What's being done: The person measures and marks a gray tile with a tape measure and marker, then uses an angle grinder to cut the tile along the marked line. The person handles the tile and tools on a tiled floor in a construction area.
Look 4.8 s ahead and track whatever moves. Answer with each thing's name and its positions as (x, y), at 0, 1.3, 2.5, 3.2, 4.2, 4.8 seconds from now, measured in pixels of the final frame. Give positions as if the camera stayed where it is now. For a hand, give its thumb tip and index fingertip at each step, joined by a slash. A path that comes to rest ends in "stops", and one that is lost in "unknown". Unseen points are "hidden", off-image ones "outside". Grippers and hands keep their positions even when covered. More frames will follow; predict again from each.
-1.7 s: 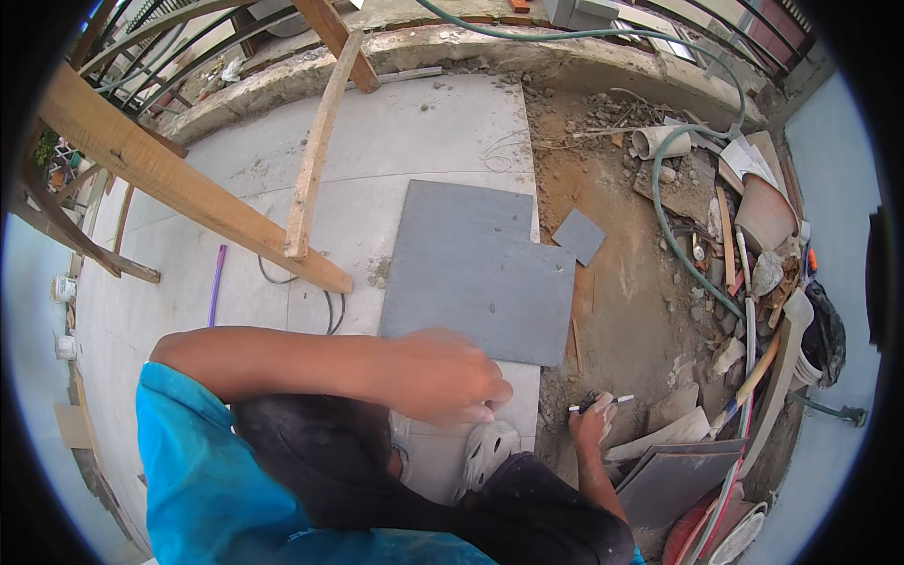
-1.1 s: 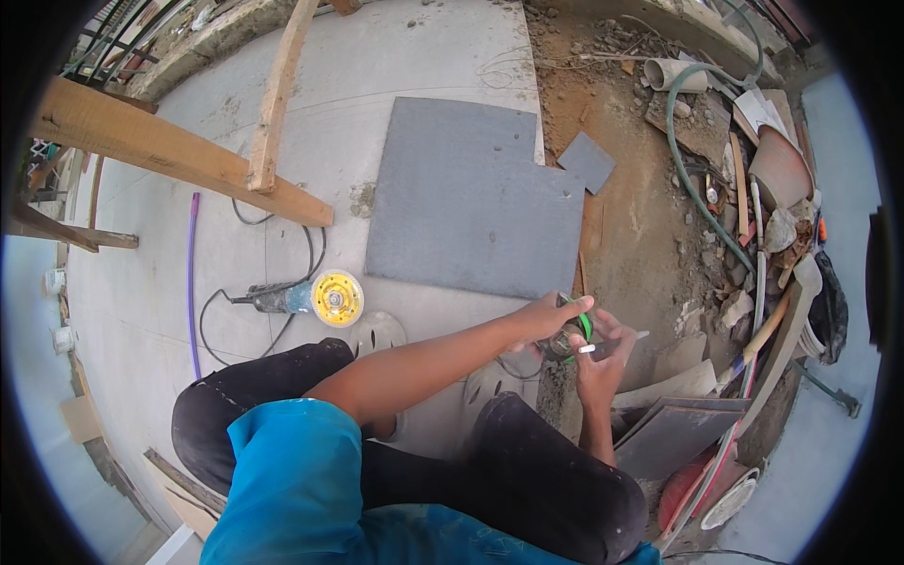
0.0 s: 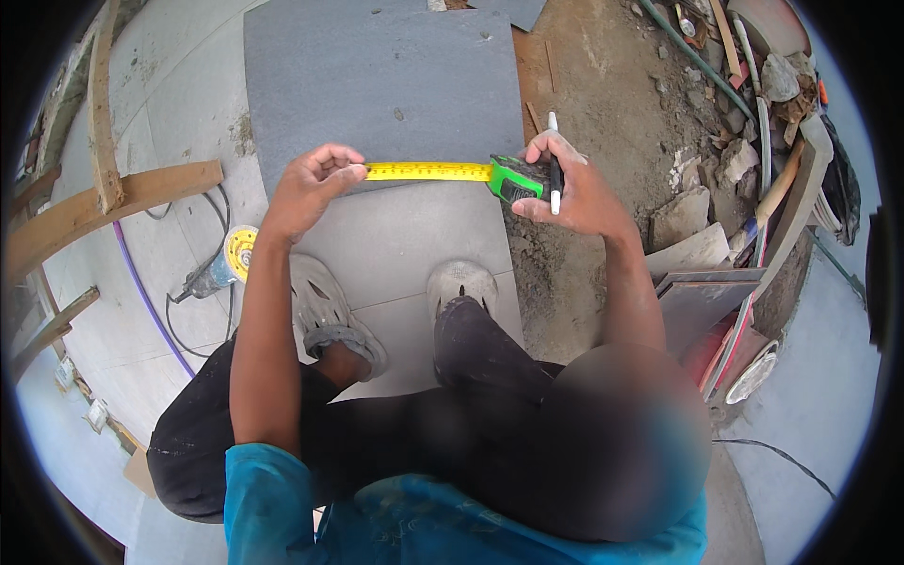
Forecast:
green and black tape measure: (517, 181) (551, 162) (557, 168) stops
black marker with white end: (555, 172) (577, 159) (585, 176) (590, 209) (536, 241) (532, 228)
small white marker cap: (552, 121) (587, 119) (604, 139) (608, 185) (560, 236) (560, 236)
left hand: (361, 171)/(359, 166) (253, 200)/(249, 194) (496, 162)/(522, 155) stops
right hand: (517, 208)/(537, 162) (554, 185)/(562, 151) (561, 178)/(566, 144) (586, 205)/(575, 210) (519, 206)/(530, 203) (516, 193)/(526, 189)

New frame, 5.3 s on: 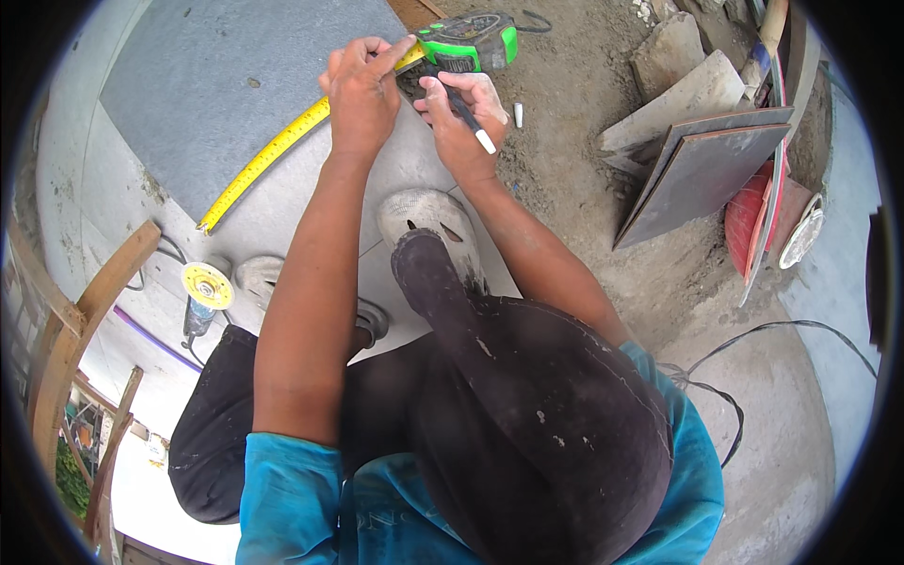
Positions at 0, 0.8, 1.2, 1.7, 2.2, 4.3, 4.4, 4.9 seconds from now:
green and black tape measure: (469, 44) (469, 43) (471, 43) (441, 44) (443, 7) outside stops
black marker with white end: (468, 117) (468, 115) (469, 118) (463, 46) (463, 4) outside outside outside
left hand: (389, 68)/(416, 42) (390, 66)/(415, 42) (390, 67)/(416, 42) (395, 68)/(422, 45) (384, 47)/(397, 6) outside stops
right hand: (430, 87)/(438, 79) (431, 86)/(439, 78) (431, 90)/(442, 85) (428, 45)/(442, 19) (434, 9)/outside outside outside outside

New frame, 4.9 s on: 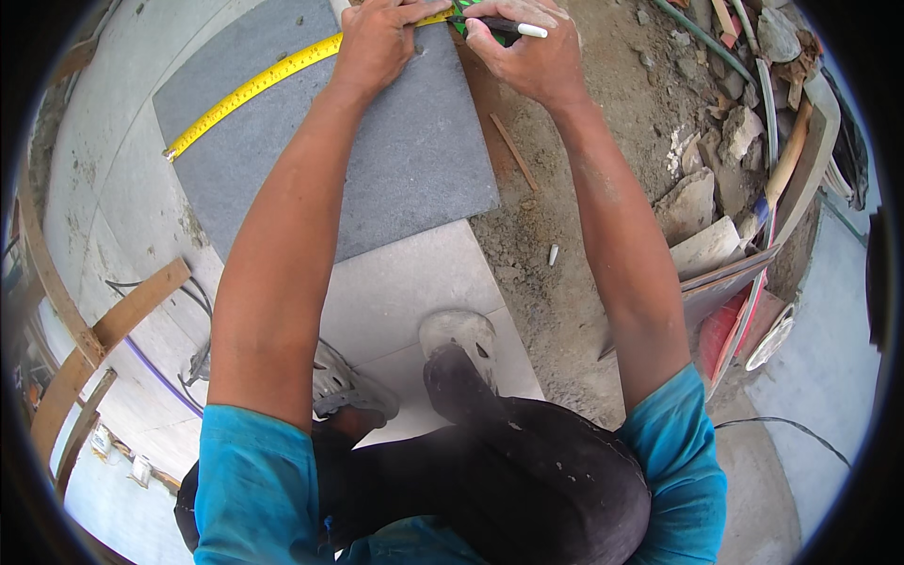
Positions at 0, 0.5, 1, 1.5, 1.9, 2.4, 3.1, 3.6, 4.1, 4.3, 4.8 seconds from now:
green and black tape measure: (473, 20) (470, 22) (470, 21) (482, 29) (479, 21) (508, 8) (587, 207) (589, 237) (549, 249) (564, 238) (607, 195)
black marker with white end: (501, 24) (496, 22) (495, 22) (540, 32) (510, 25) (544, 1) (602, 201) (598, 228) (565, 239) (576, 230) (599, 202)
left hand: (411, 17)/(444, 7) (406, 21)/(442, 7) (406, 19)/(442, 7) (407, 23)/(440, 7) (403, 13)/outside outside (215, 152)/(186, 150) (167, 115)/(181, 70) (527, 224)/(498, 143) (538, 215)/(504, 140) (306, 258)/(329, 177)
right hand: (480, 16)/(487, 13) (475, 16)/(483, 13) (473, 15)/(483, 14) (489, 13)/(498, 3) (486, 46)/outside (503, 23)/outside (560, 220)/(594, 197) (553, 246)/(587, 223) (525, 262)/(559, 241) (536, 248)/(571, 230) (581, 206)/(600, 198)

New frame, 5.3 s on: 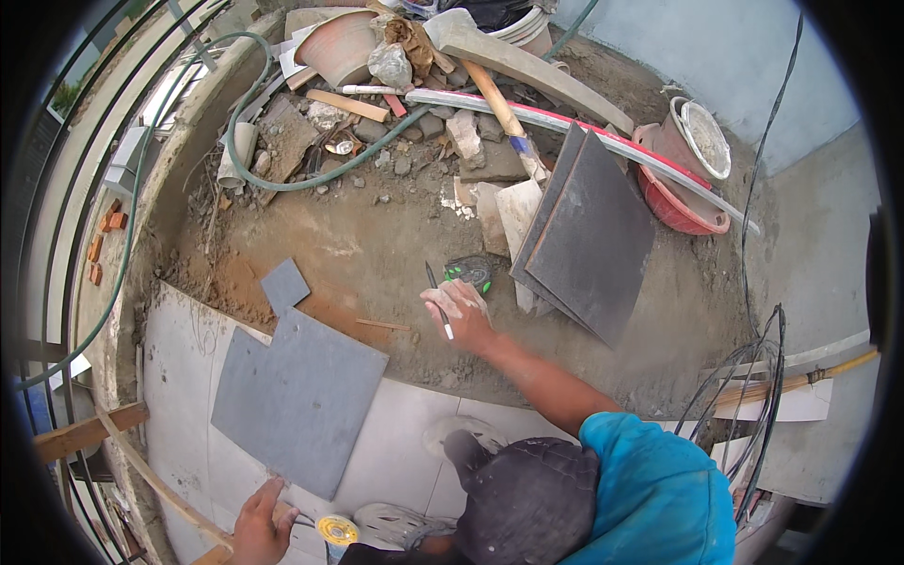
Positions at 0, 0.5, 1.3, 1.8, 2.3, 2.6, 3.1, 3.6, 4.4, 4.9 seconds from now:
black marker with white end: (439, 301) (438, 304) (447, 381) (293, 355) (271, 220) (313, 144) (344, 133) (322, 146) hidden hidden
long silver metal straightedge: hidden hidden hidden hidden (244, 110) (244, 110) (254, 110) (175, 159) hidden hidden
left hand: (297, 517)/(280, 482) (298, 504)/(280, 479) (229, 380)/(218, 366) (234, 351)/(219, 346) (197, 299)/(191, 302) (225, 180)/(217, 184) (230, 149)/(224, 152) (136, 223)/(139, 224) (123, 281)/(125, 275) (188, 272)/(189, 260)
right hand: (432, 303)/(428, 298) (423, 306)/(425, 302) (418, 371)/(408, 365) (285, 365)/(284, 361) (260, 238)/(258, 229) (295, 157)/(299, 153) (328, 146)/(329, 140) (308, 159)/(309, 157) (134, 192)/(175, 165) (243, 172)/(251, 153)

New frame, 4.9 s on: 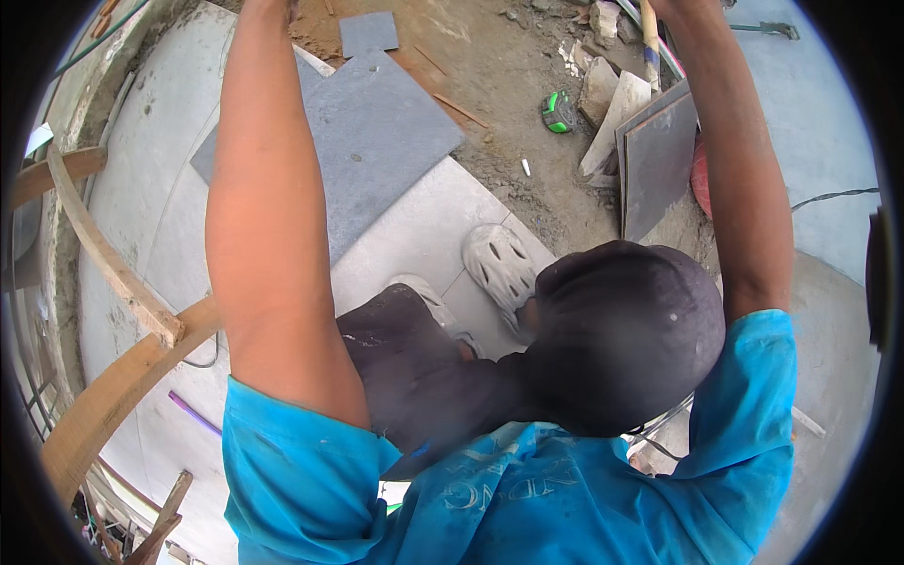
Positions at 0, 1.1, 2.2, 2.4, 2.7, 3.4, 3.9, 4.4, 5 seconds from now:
left hand: outside (377, 67)/(321, 72) (363, 64)/(319, 68) (365, 62)/(321, 66) (365, 63)/(322, 66) (357, 68)/(325, 60) (358, 68)/(326, 59) (360, 67)/(340, 52) (378, 100)/(341, 62)
right hand: outside (464, 172)/(467, 139) (460, 171)/(466, 158) stops

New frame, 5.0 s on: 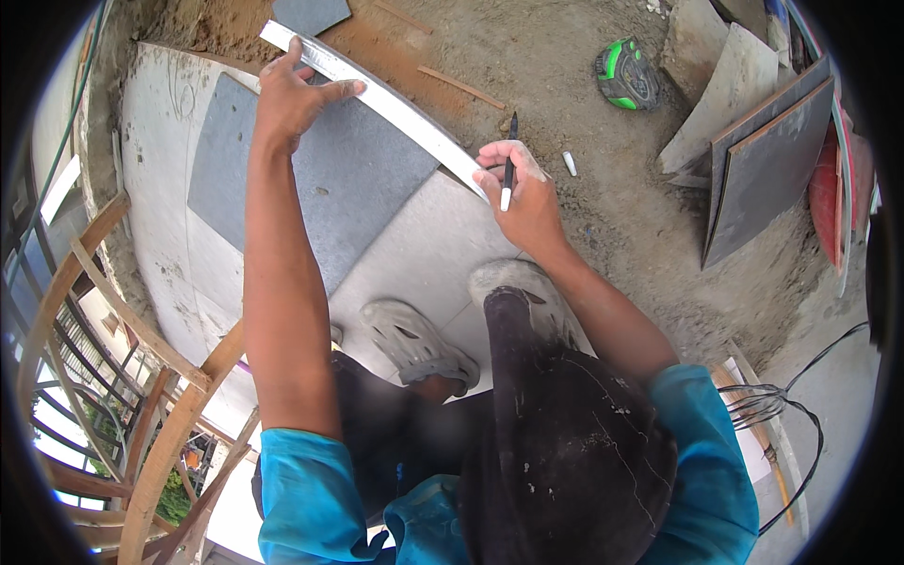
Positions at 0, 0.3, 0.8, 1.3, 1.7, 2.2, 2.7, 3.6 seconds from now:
black marker with white end: (510, 162) (532, 136) (359, 20) (343, 18) (395, 50) (509, 147) (594, 122) (583, 122)
small white marker cap: (569, 164) hidden hidden hidden hidden hidden (569, 161) (544, 160)
long silver metal straightedge: (386, 102) (391, 102) (387, 97) (393, 99) (393, 100) (398, 104) (395, 102) (298, 216)
left hand: (355, 85)/(299, 44) (364, 91)/(299, 45) (370, 95)/(297, 45) (367, 92)/(297, 43) (363, 91)/(294, 43) (361, 86)/(294, 41) (364, 72)/(296, 57) (279, 173)/(237, 173)
right hand: (479, 175)/(487, 155) (499, 144)/(499, 120) (344, 24)/(345, 13) (328, 18)/(328, 11) (383, 64)/(386, 53) (503, 160)/(500, 145) (575, 158)/(575, 143) (545, 167)/(551, 148)

